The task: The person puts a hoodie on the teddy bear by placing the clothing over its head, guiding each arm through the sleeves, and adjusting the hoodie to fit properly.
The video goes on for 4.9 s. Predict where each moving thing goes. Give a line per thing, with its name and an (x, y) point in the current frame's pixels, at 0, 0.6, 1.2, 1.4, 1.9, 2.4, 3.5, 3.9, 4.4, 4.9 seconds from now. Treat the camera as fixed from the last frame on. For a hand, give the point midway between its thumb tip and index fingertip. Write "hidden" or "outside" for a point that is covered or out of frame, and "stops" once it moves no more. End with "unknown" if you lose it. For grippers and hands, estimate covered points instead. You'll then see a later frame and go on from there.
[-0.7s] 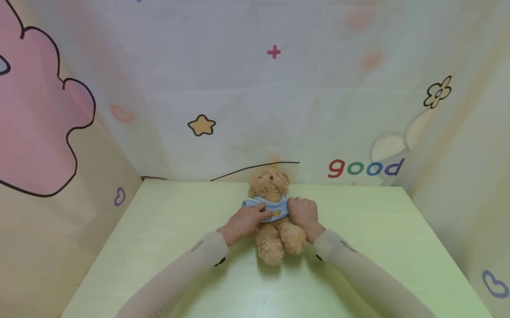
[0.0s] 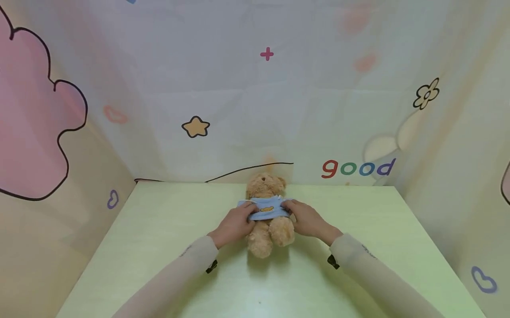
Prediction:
light blue toy hoodie: (267, 208) (273, 204) (277, 208) (277, 208) (280, 211) (278, 211) (280, 212) (279, 211) (264, 209) (263, 211)
left hand: (260, 214) (269, 209) (279, 216) (278, 217) (277, 220) (280, 221) (279, 221) (278, 219) (245, 196) (247, 205)
right hand: (286, 210) (295, 197) (293, 198) (292, 199) (298, 200) (291, 207) (296, 205) (294, 199) (279, 207) (276, 208)

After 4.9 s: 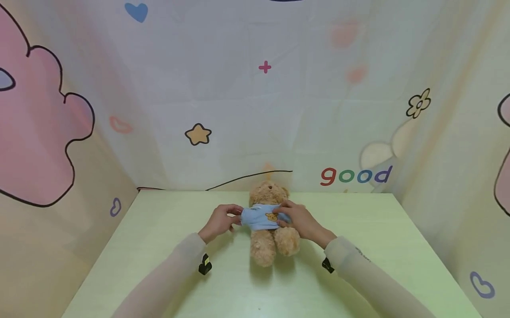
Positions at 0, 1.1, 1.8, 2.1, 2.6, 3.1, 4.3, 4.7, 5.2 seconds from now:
left hand: (247, 212) (251, 215) (253, 217) (251, 215) (255, 215) (250, 215) (260, 222) (259, 223) (254, 221)

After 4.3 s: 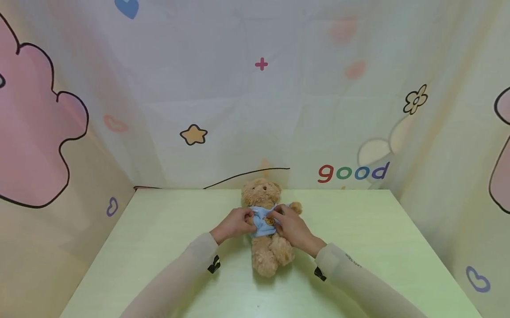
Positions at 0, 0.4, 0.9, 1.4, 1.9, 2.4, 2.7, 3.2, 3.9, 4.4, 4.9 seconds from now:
left hand: (258, 220) (257, 221) (252, 219) (249, 210) (250, 213) (245, 209) (248, 209) (250, 200) (243, 203) (245, 209) (240, 204)
right hand: (273, 216) (272, 217) (272, 216) (270, 214) (266, 218) (269, 217) (268, 216) (270, 212) (290, 201) (290, 207) (292, 206)

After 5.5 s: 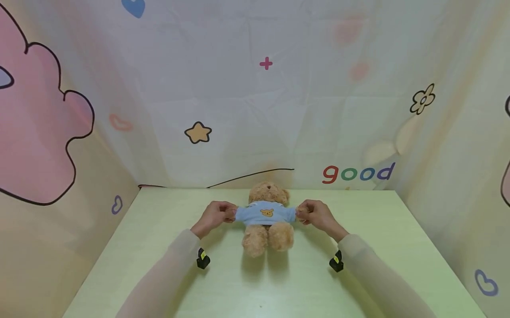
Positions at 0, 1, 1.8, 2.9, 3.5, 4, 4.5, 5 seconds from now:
light blue toy hoodie: (266, 213) (263, 208) (266, 192) (269, 201) (269, 199) (268, 207) (268, 212) (268, 213)
left hand: (241, 207) (250, 205) (259, 195) (264, 206) (264, 209) (259, 218) (259, 225) (263, 210)
right hand: (297, 209) (279, 213) (277, 208) (284, 213) (278, 208) (278, 218) (277, 223) (276, 212)

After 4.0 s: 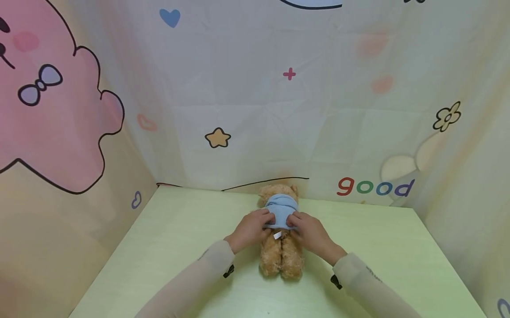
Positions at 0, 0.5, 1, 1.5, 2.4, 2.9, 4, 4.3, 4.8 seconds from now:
light blue toy hoodie: (281, 213) (281, 218) (282, 218) (282, 217) (280, 224) (281, 217) (281, 222) (280, 218) (279, 213)
left hand: (272, 223) (271, 230) (276, 215) (277, 206) (278, 211) (279, 221) (274, 230) (266, 211) (260, 215)
right hand: (291, 225) (290, 230) (289, 218) (289, 206) (286, 213) (289, 224) (290, 231) (291, 222) (293, 216)

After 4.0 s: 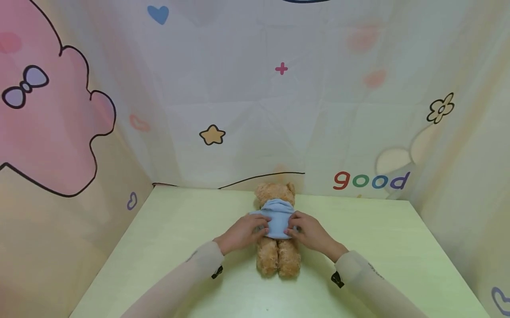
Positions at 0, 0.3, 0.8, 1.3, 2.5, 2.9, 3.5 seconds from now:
tan teddy bear: (277, 232) (278, 231) (277, 227) (274, 221) (274, 224) (276, 222) (279, 222)
light blue toy hoodie: (277, 219) (276, 215) (276, 210) (277, 204) (274, 211) stops
left hand: (271, 227) (262, 209) (256, 213) (257, 203) (263, 210) (263, 214) (254, 209)
right hand: (287, 228) (288, 218) (290, 213) (289, 205) (289, 209) (298, 202) (306, 204)

